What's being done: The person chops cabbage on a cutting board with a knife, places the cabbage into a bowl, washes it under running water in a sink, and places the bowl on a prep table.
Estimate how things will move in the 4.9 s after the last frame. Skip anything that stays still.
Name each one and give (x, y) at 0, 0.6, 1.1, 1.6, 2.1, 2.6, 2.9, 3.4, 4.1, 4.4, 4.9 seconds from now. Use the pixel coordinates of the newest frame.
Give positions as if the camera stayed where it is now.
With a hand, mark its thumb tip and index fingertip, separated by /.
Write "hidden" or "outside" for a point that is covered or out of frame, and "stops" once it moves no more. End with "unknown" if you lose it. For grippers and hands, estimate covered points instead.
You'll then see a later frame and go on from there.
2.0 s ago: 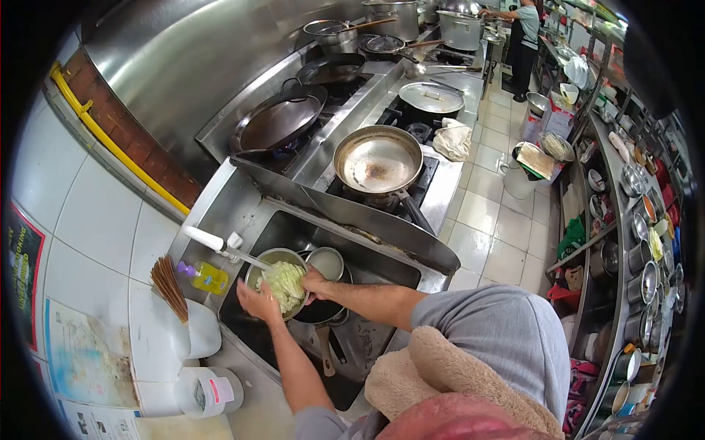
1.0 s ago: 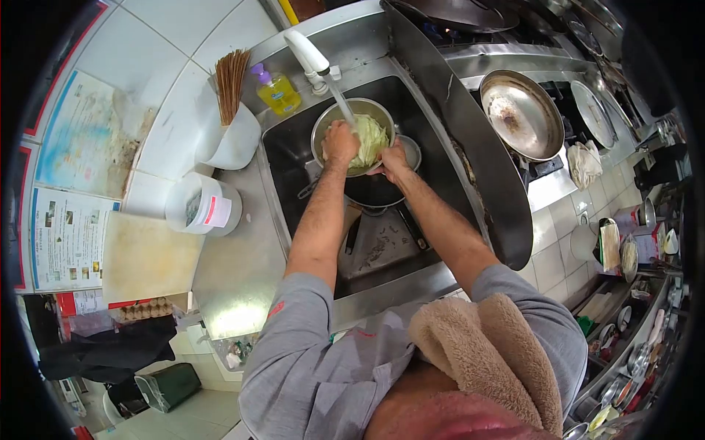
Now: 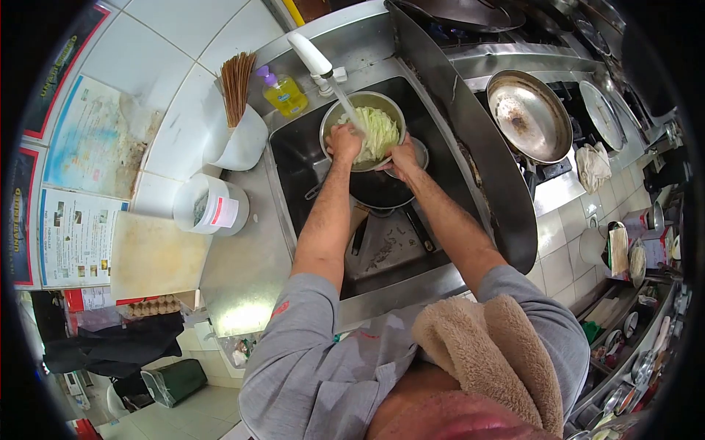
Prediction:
left hand: (360, 136)/(356, 126) (360, 144)/(357, 131) (354, 144)/(350, 132) (367, 127)/(356, 114) (367, 138)/(359, 125) (364, 133)/(361, 124) (374, 139)/(364, 124) (375, 140)/(363, 123) (368, 133)/(354, 121) (373, 145)/(351, 118) (359, 139)/(355, 125)

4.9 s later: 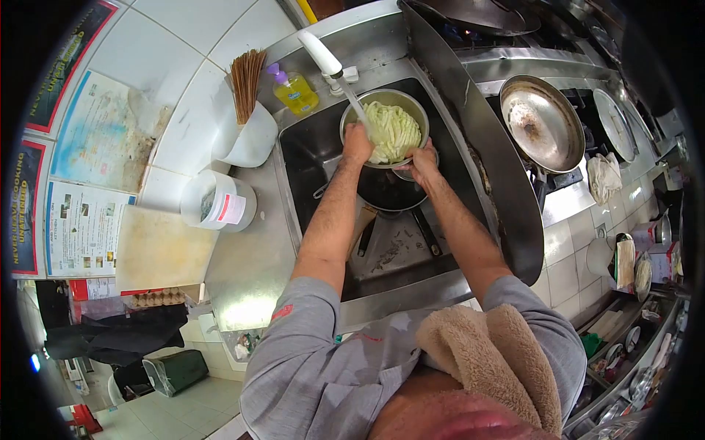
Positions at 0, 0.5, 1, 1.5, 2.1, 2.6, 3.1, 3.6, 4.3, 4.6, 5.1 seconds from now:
steel colander of shredded cabbage: (384, 129) (377, 131) (373, 132) (367, 132) (370, 134) (366, 135) (366, 133) (371, 132) (380, 133) (379, 132) (386, 127)
left hand: (369, 141)/(365, 125) (381, 142)/(375, 128) (373, 136)/(363, 119) (373, 135)/(359, 119) (371, 134)/(357, 121) (375, 132)/(347, 114) (375, 136)/(355, 114) (391, 135)/(365, 115) (362, 141)/(360, 123) (360, 145)/(367, 126) (376, 137)/(368, 126)
right hand: (406, 152)/(414, 131) (397, 154)/(406, 132) (394, 152)/(402, 131) (390, 153)/(395, 130) (392, 155)/(399, 132) (391, 152)/(397, 128) (389, 150)/(397, 126) (394, 155)/(400, 132) (404, 156)/(409, 136) (402, 154)/(409, 134) (405, 152)/(414, 133)

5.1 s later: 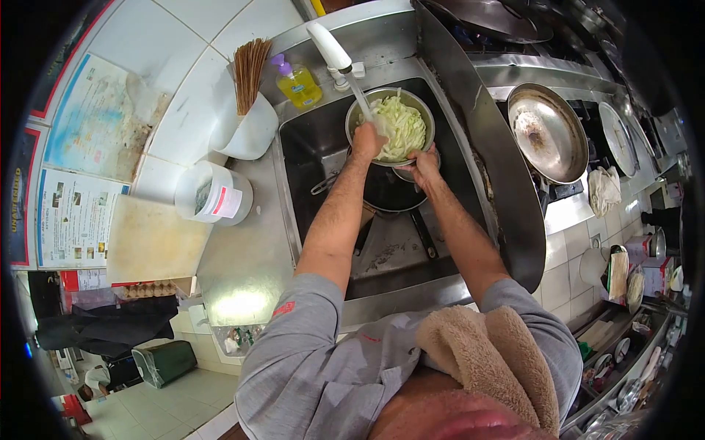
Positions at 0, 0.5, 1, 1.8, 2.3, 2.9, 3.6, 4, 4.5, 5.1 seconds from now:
steel colander of shredded cabbage: (390, 126) (380, 132) (378, 131) (377, 124) (369, 165) (195, 153) (182, 185) stops
left hand: (380, 136)/(372, 124) (370, 135)/(364, 118) (386, 136)/(372, 121) (369, 113)/(366, 108) (277, 239)/(273, 232) (251, 256)/(241, 246) (268, 225)/(252, 214) (360, 132)/(357, 120) (372, 106)/(375, 112) (301, 256)/(291, 249)
right hand: (409, 153)/(419, 134) (403, 157)/(411, 135) (398, 157)/(405, 135) (393, 147)/(402, 128) (394, 181)/(397, 161) (215, 157)/(216, 137) (251, 134)/(258, 129) (372, 97)/(363, 96) (370, 84)/(375, 66) (353, 63)/(356, 77)

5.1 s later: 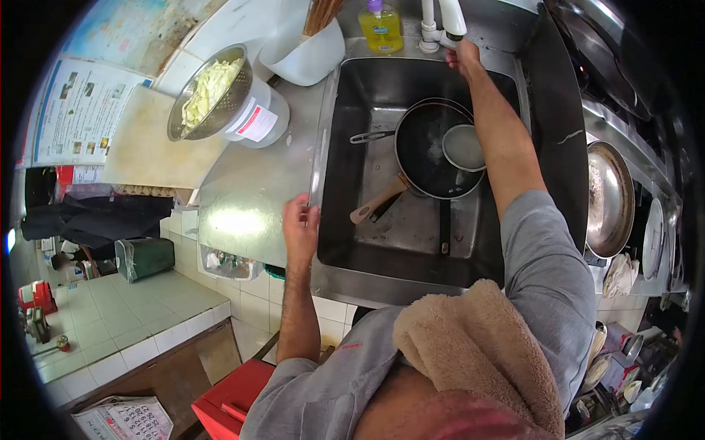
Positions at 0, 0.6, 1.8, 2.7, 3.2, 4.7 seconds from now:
small steel bowl: (465, 147) (451, 155) (462, 166) (508, 259) hidden hidden
left hand: (318, 209)/(311, 198) (220, 173)/(223, 171) (182, 166)/(187, 160) (466, 258)/(471, 242) (587, 383)/(594, 375) (653, 272)/(656, 266)
right hand: (450, 31)/(446, 45) (445, 166)/(444, 158) (446, 181)/(440, 171) (496, 354)/(502, 342) (525, 385)/(529, 380) (523, 404)/(523, 402)

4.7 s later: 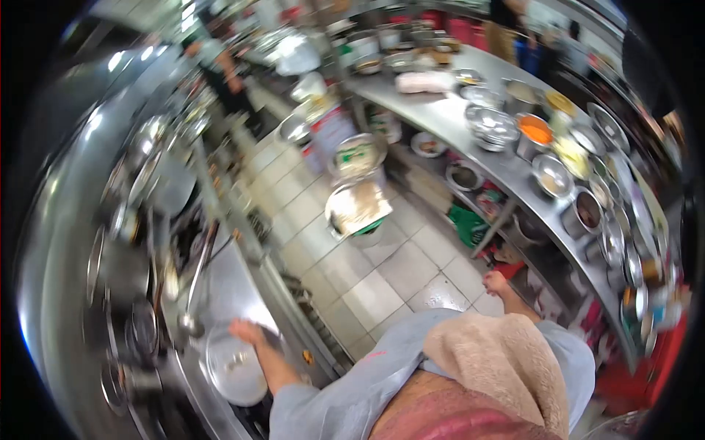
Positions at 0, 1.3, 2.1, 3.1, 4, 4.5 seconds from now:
left hand: (242, 317)/(236, 319) (604, 337)/(611, 325) (519, 282)/(515, 283) (624, 143)/(619, 139) (644, 122)/(635, 109) (659, 297)/(658, 279)
right hand: (483, 282)/(482, 281) (610, 342)/(613, 334) unknown

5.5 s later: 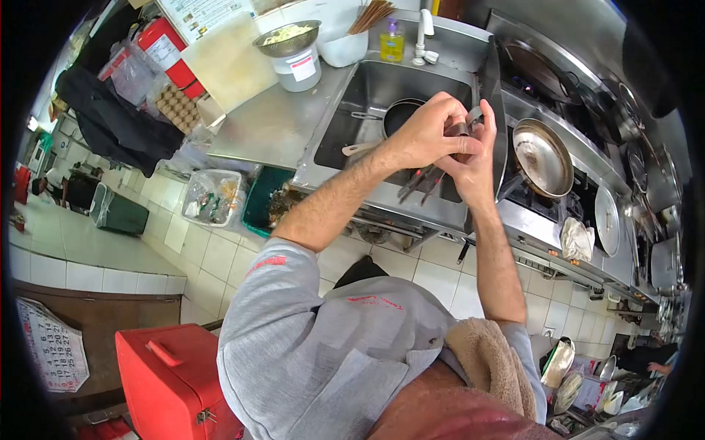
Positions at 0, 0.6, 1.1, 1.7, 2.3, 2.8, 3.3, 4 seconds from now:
steel colander of shredded cabbage: (287, 38) (283, 37) (265, 37) (188, 182) (245, 305) (395, 421) (504, 439) outside
metal tongs: (443, 157) (414, 119) (351, 2) (315, 37) hidden hidden hidden hidden
left hand: (479, 158)/(458, 131) (259, 38)/(256, 49) (242, 55)/(241, 54) (187, 213)/(184, 215) (266, 324)/(259, 327) (420, 415)/(414, 418) (519, 422)/(518, 425) outside
right hand: (437, 154)/(481, 103) (406, 102)/(412, 86) outside (305, 35)/(306, 35) (247, 112)/(247, 110) (290, 317)/(284, 318) (355, 382)/(352, 382) (391, 378)/(390, 379)

